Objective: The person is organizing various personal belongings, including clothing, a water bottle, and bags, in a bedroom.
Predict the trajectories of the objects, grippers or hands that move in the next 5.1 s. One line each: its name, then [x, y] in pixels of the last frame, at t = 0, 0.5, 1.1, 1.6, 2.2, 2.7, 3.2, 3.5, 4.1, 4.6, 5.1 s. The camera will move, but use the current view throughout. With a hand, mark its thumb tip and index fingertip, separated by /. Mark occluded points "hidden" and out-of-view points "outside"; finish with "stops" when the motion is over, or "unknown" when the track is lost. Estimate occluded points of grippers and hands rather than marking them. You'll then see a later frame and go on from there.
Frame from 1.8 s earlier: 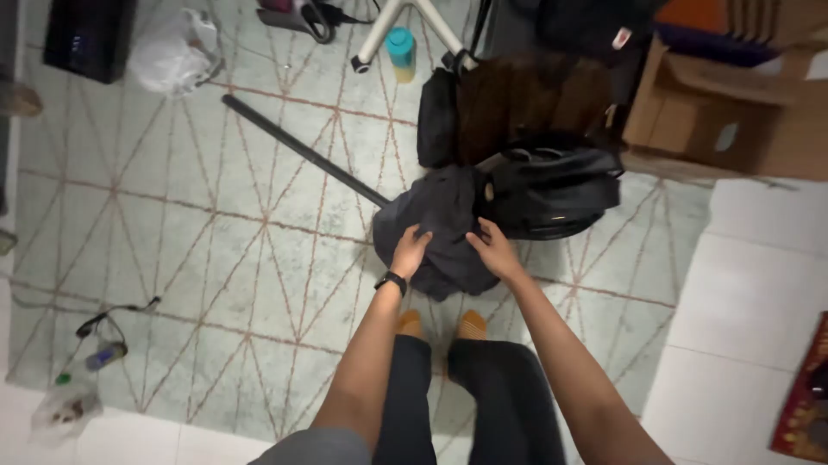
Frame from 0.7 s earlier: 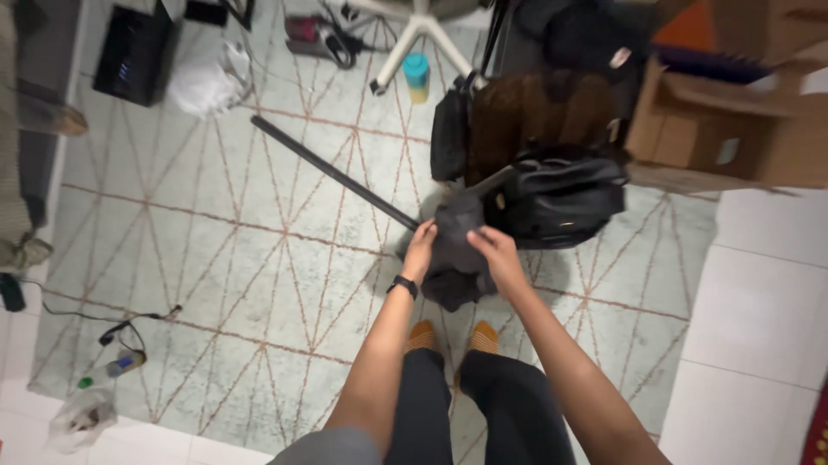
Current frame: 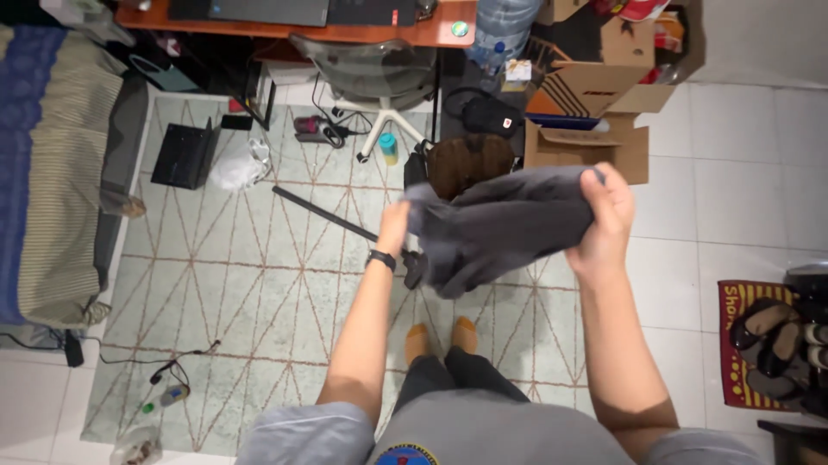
dark gray garment: [498, 227] [542, 216] [629, 306] [696, 335] outside outside outside outside outside outside outside
left hand: [407, 201]/[409, 211] [420, 57]/[419, 55] [766, 243]/[767, 172] [812, 236]/[819, 249] outside outside outside outside outside outside outside
right hand: [588, 177]/[586, 191] [813, 211]/[798, 249] [798, 221]/[699, 187] outside outside outside outside outside outside outside outside

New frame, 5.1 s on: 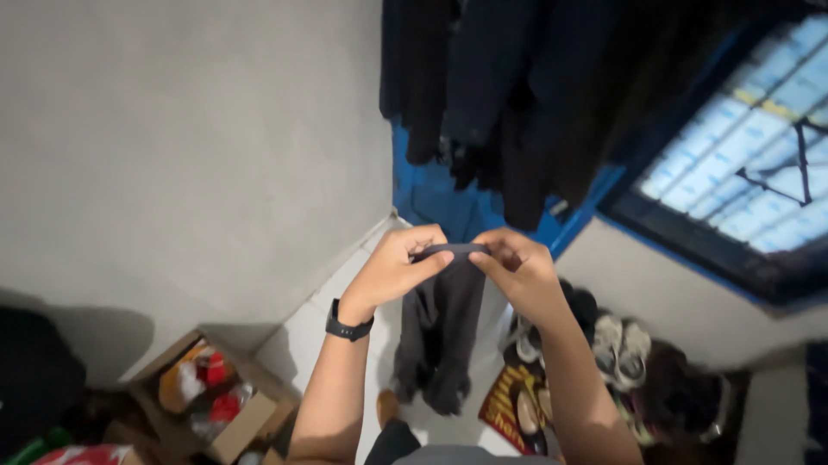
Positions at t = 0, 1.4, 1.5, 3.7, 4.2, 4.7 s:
dark gray garment: [440, 323] outside outside outside outside outside
left hand: [449, 258]/[437, 262] outside outside outside unknown
right hand: [475, 255]/[476, 249] outside outside outside unknown

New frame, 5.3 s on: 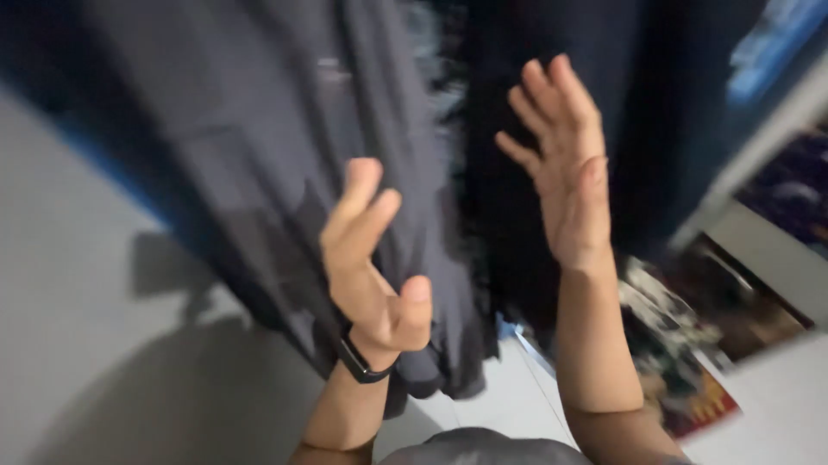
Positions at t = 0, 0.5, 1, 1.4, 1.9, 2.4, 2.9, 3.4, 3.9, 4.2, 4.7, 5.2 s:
left hand: [415, 268]/[366, 183] [675, 307]/[695, 265] outside outside outside outside outside unknown
right hand: [597, 163]/[563, 71] outside outside outside outside outside unknown

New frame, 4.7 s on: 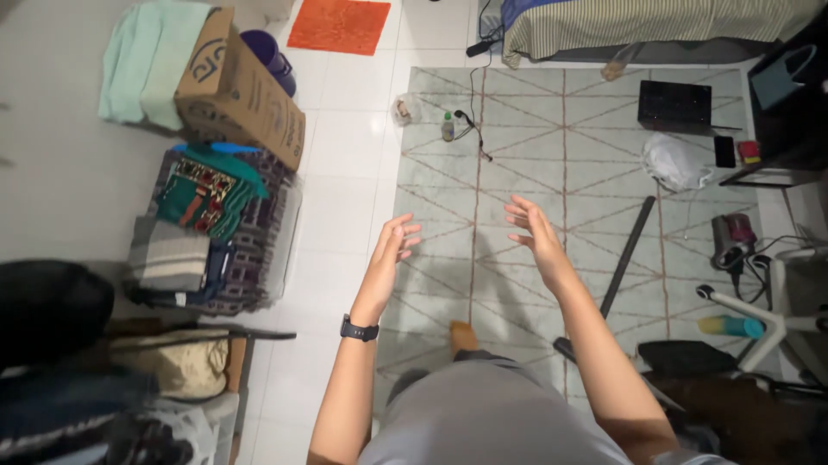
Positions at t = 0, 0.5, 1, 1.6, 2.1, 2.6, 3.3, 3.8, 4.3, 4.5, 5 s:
plastic bottle with green cap: [448, 128] [448, 128] [448, 128] [448, 128] [448, 128] [448, 128] [451, 126] [449, 106] [466, 29] outside outside
left hand: [396, 229]/[411, 217] [396, 97]/[413, 105] [415, 2]/[428, 23] outside [425, 18]/[431, 36] [431, 81]/[434, 90] [437, 111]/[439, 115] [437, 108]/[438, 109] [449, 61]/[445, 53] [463, 33]/[460, 22] outside
right hand: [534, 210]/[514, 199] [521, 96]/[504, 101] [491, 13]/[484, 24] outside outside/[485, 15] [459, 66]/[459, 72] [448, 117]/[450, 109] [451, 93]/[451, 88] [473, 9]/outside outside outside

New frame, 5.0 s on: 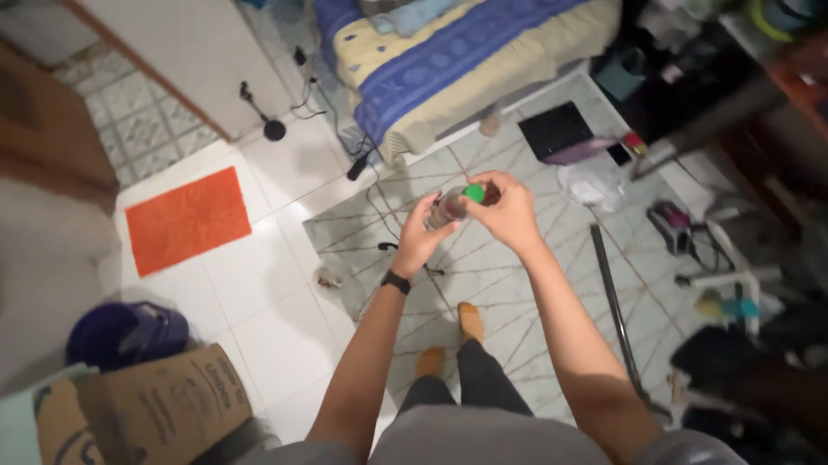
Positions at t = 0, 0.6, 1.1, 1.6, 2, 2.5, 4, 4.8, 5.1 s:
plastic bottle with green cap: [450, 207] [592, 300] outside outside outside outside outside outside outside
left hand: [454, 226]/[435, 195] [580, 322]/[583, 282] outside outside outside outside outside outside outside
right hand: [462, 199]/[472, 183] [631, 313]/[650, 305] outside outside outside outside unknown

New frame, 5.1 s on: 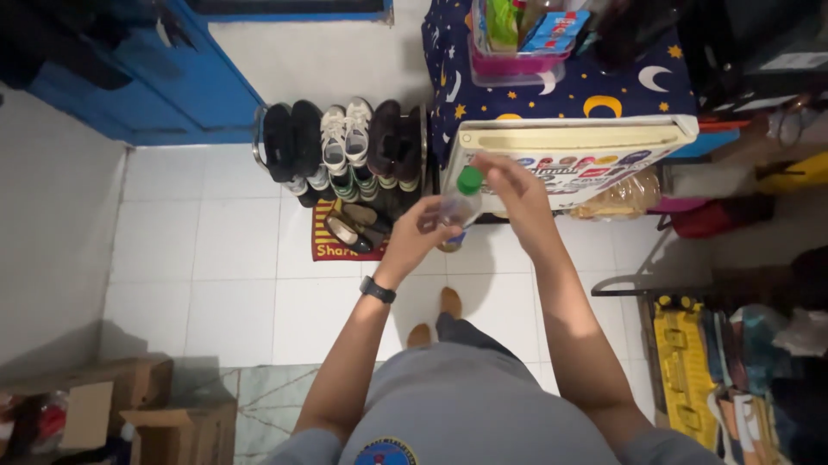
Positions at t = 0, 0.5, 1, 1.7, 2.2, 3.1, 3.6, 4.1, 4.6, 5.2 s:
plastic bottle with green cap: [459, 211] [443, 168] [435, 151] [447, 158] [471, 189] [525, 220] [561, 240] [592, 214] [607, 210] [602, 217]
mini fridge door with stickers: [569, 161] [570, 163] [569, 164] [574, 184] [584, 215] [623, 242] [661, 248] [703, 247] stops
left hand: [457, 232]/[448, 203] [445, 188]/[435, 164] [435, 168]/[428, 146] [446, 174]/[442, 154] [465, 201]/[467, 183] [521, 233]/[521, 212] [560, 252]/[555, 230] [580, 227]/[579, 205] [570, 228]/[583, 217] [562, 243]/[580, 231]
right hand: [489, 174]/[478, 159] [466, 128]/[479, 129] [462, 125]/[476, 132] [477, 167]/[484, 179] [542, 220]/[548, 211] [647, 258]/[665, 243] [656, 242]/[663, 229] [602, 204]/[621, 194] [606, 209]/[623, 199] [601, 216]/[619, 207]

